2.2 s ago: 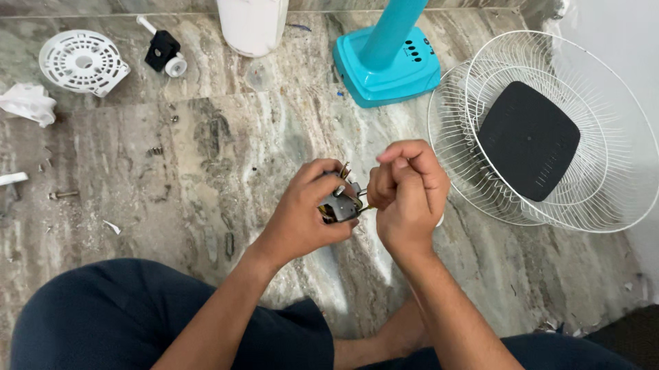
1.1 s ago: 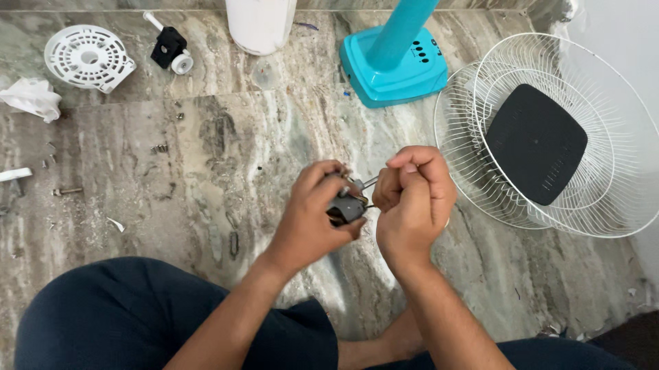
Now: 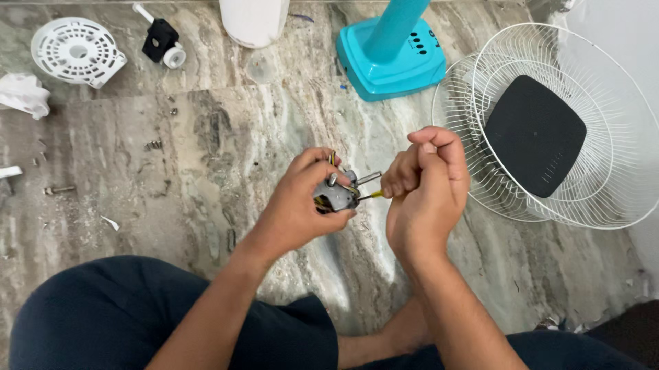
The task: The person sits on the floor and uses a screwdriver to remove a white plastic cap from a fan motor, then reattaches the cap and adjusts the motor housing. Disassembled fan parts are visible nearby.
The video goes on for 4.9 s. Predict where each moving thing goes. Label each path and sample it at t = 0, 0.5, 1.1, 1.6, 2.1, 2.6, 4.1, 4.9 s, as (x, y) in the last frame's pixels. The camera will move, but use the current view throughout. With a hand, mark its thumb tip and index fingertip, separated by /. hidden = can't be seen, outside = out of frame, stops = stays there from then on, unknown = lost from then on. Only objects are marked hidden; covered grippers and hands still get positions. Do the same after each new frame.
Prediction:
gray metal fan motor: (336, 193) (355, 210) (334, 191) (342, 194) stops
yellow screwdriver: (377, 193) hidden hidden (407, 240) (412, 216) (419, 185) (379, 192) (371, 198)
left hand: (350, 217)/(345, 184) (368, 229)/(360, 201) (350, 203)/(332, 178) (358, 207)/(347, 165) (358, 217)/(352, 157) (358, 215)/(340, 169) (365, 218)/(348, 176) (359, 219)/(348, 177)
right hand: (423, 148)/(416, 142) (398, 165)/(387, 160) (365, 179)/(363, 161) (358, 192)/(354, 187) (360, 188)/(355, 181) (459, 124)/(432, 154) (439, 155)/(402, 182) (438, 163)/(402, 184)

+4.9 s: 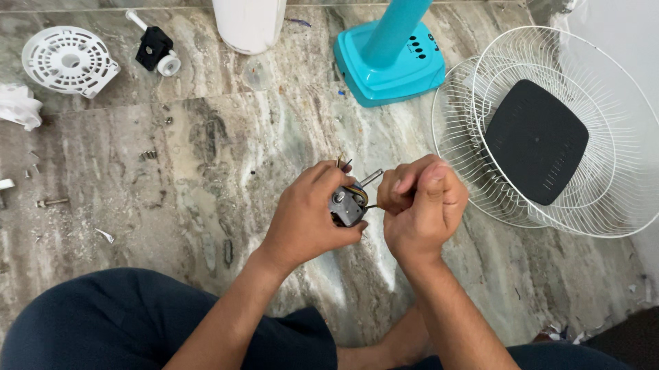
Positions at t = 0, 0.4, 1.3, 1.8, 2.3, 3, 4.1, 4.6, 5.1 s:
gray metal fan motor: (347, 206) (337, 207) (345, 206) (354, 204) (340, 202) (330, 202) (298, 202) hidden hidden
yellow screwdriver: (375, 207) (365, 214) (372, 211) (376, 204) (370, 208) (401, 214) (369, 215) hidden hidden
black oscillation gearbox with white knob and wheel: (153, 48) (153, 48) (153, 48) (153, 48) (153, 48) (153, 48) (153, 48) (153, 48) (232, 67)
left hand: (362, 227)/(351, 184) (349, 234)/(345, 193) (356, 229)/(351, 192) (371, 224)/(355, 182) (353, 229)/(342, 195) (348, 225)/(338, 195) (347, 189)/(296, 164) (176, 84)/(145, 66) (174, 128)/(173, 120)
right hand: (443, 171)/(406, 192) (428, 181)/(396, 207) (437, 171)/(409, 200) (435, 178)/(405, 195) (446, 179)/(411, 200) (418, 149)/(404, 168) (360, 181)/(371, 165) (230, 112)/(242, 100) (204, 78)/(238, 31)

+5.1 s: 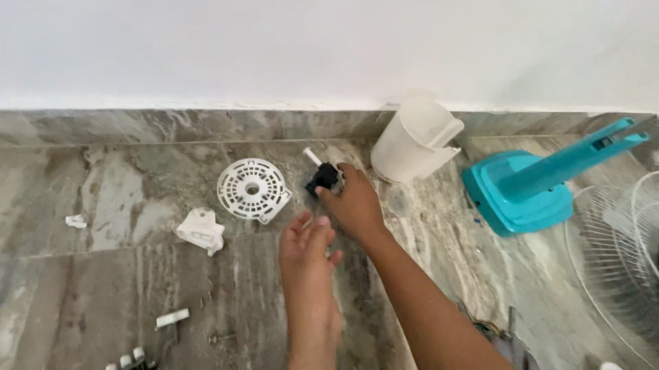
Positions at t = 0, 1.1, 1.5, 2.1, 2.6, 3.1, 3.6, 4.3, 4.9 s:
gray metal fan motor: (505, 347) (505, 347) (505, 347) (415, 316) (450, 340) (452, 338) (463, 351) (517, 355) outside
yellow screwdriver: hidden hidden (416, 309) hidden hidden (499, 367) (483, 358) (441, 328) (432, 327)
black oscillation gearbox with white knob and wheel: (324, 179) (422, 270) (395, 259) (408, 279) (415, 294) (437, 295) (430, 293) (429, 281) (431, 285)
left hand: (322, 221)/(310, 215) (408, 281)/(393, 243) (394, 274)/(394, 257) (365, 268)/(340, 267) (388, 298)/(351, 248) (381, 303)/(370, 258) (381, 303)/(376, 263) (392, 310)/(424, 297) (420, 316)/(411, 272)
right hand: (321, 191)/(341, 166) (429, 301)/(435, 263) (403, 295)/(406, 252) (411, 295)/(422, 282) (422, 305)/(429, 296) (446, 303)/(451, 295) (442, 301)/(441, 293) (449, 279)/(425, 285) (451, 286)/(430, 288)

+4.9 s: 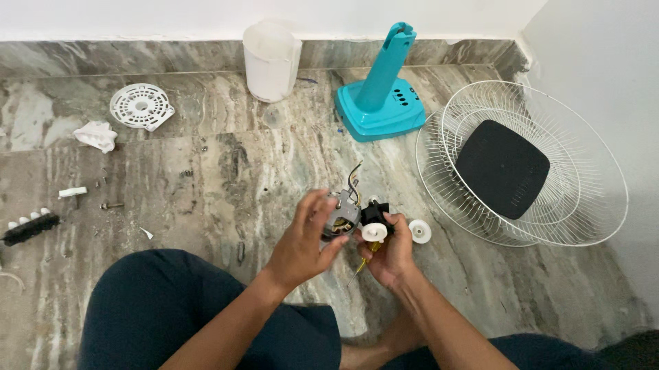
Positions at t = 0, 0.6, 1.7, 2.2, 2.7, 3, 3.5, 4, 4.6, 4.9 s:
gray metal fan motor: (339, 215) (332, 220) (324, 221) (327, 217) (322, 221) (322, 220) (331, 215) stops
yellow screwdriver: (371, 252) (373, 250) hidden hidden hidden hidden (398, 246) (402, 235) (398, 240) (396, 244)
black oscillation gearbox with white knob and wheel: (375, 217) (372, 216) (347, 213) (357, 207) (342, 213) (341, 214) (375, 195) (394, 195) (383, 208) (384, 210)
left hand: (348, 238)/(335, 196) (343, 235)/(338, 208) (344, 238)/(333, 178) (348, 239)/(328, 175) stops
right hand: (387, 212)/(368, 216) (383, 210)/(368, 216) (350, 229)/(344, 198) (352, 223)/(357, 185) (334, 236)/(341, 204) (337, 245)/(342, 193) (377, 195)/(382, 179) (432, 169)/(391, 187) (401, 191)/(386, 186) (389, 207)/(384, 188)

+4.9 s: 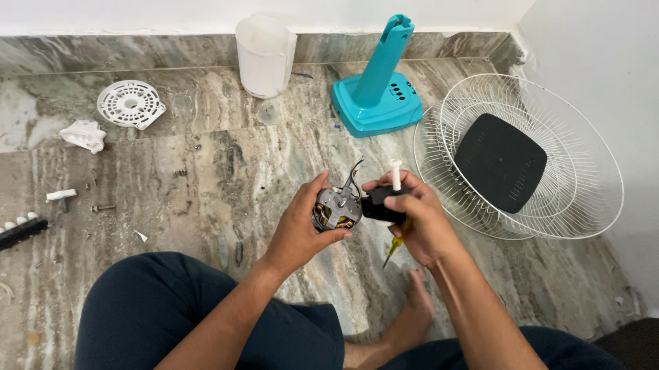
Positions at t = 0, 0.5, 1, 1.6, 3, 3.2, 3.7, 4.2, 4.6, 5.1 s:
yellow screwdriver: (397, 238) (390, 234) (392, 237) (404, 236) hidden hidden hidden (409, 230) (405, 230) (404, 233)
black oscillation gearbox with white knob and wheel: (385, 205) (388, 204) (388, 200) (384, 194) (344, 200) (346, 199) (357, 187) (388, 175) (382, 179) (381, 181)
right hand: (390, 202)/(385, 183) (388, 216)/(376, 180) (394, 206)/(387, 165) (383, 195)/(383, 176) (350, 222)/(357, 199) (350, 223)/(365, 175) (364, 205)/(372, 176) (406, 173)/(387, 177) (403, 171)/(381, 178) (404, 171)/(372, 185)

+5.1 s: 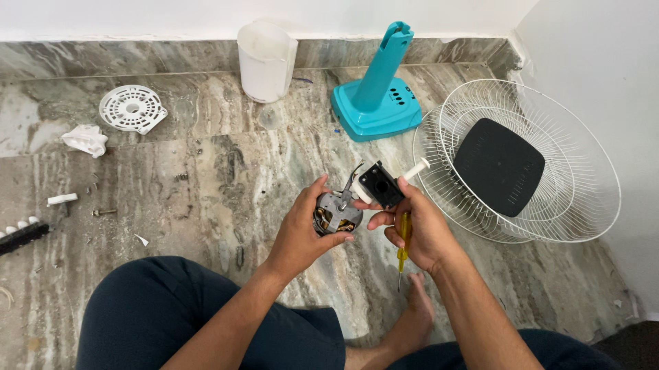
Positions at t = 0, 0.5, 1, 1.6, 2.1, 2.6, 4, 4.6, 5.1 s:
gray metal fan motor: (338, 213) (337, 213) (331, 215) (329, 220) (326, 219) (340, 215) (339, 230) (338, 220) (328, 224)
black oscillation gearbox with white knob and wheel: (381, 185) (370, 187) (356, 199) (346, 206) (338, 204) (359, 198) (360, 219) (372, 202) (351, 214)
left hand: (352, 239)/(324, 174) (353, 239)/(324, 175) (349, 238)/(324, 175) (350, 237)/(337, 182) (347, 231)/(327, 177) (355, 240)/(330, 176) (351, 242)/(342, 199) stops
right hand: (404, 175)/(372, 189) (371, 205)/(376, 184) (358, 218)/(364, 185) (352, 233)/(353, 189) (347, 225)/(355, 192) (366, 211)/(365, 188) (369, 236)/(361, 212) (380, 220)/(378, 194) (351, 237)/(365, 189)

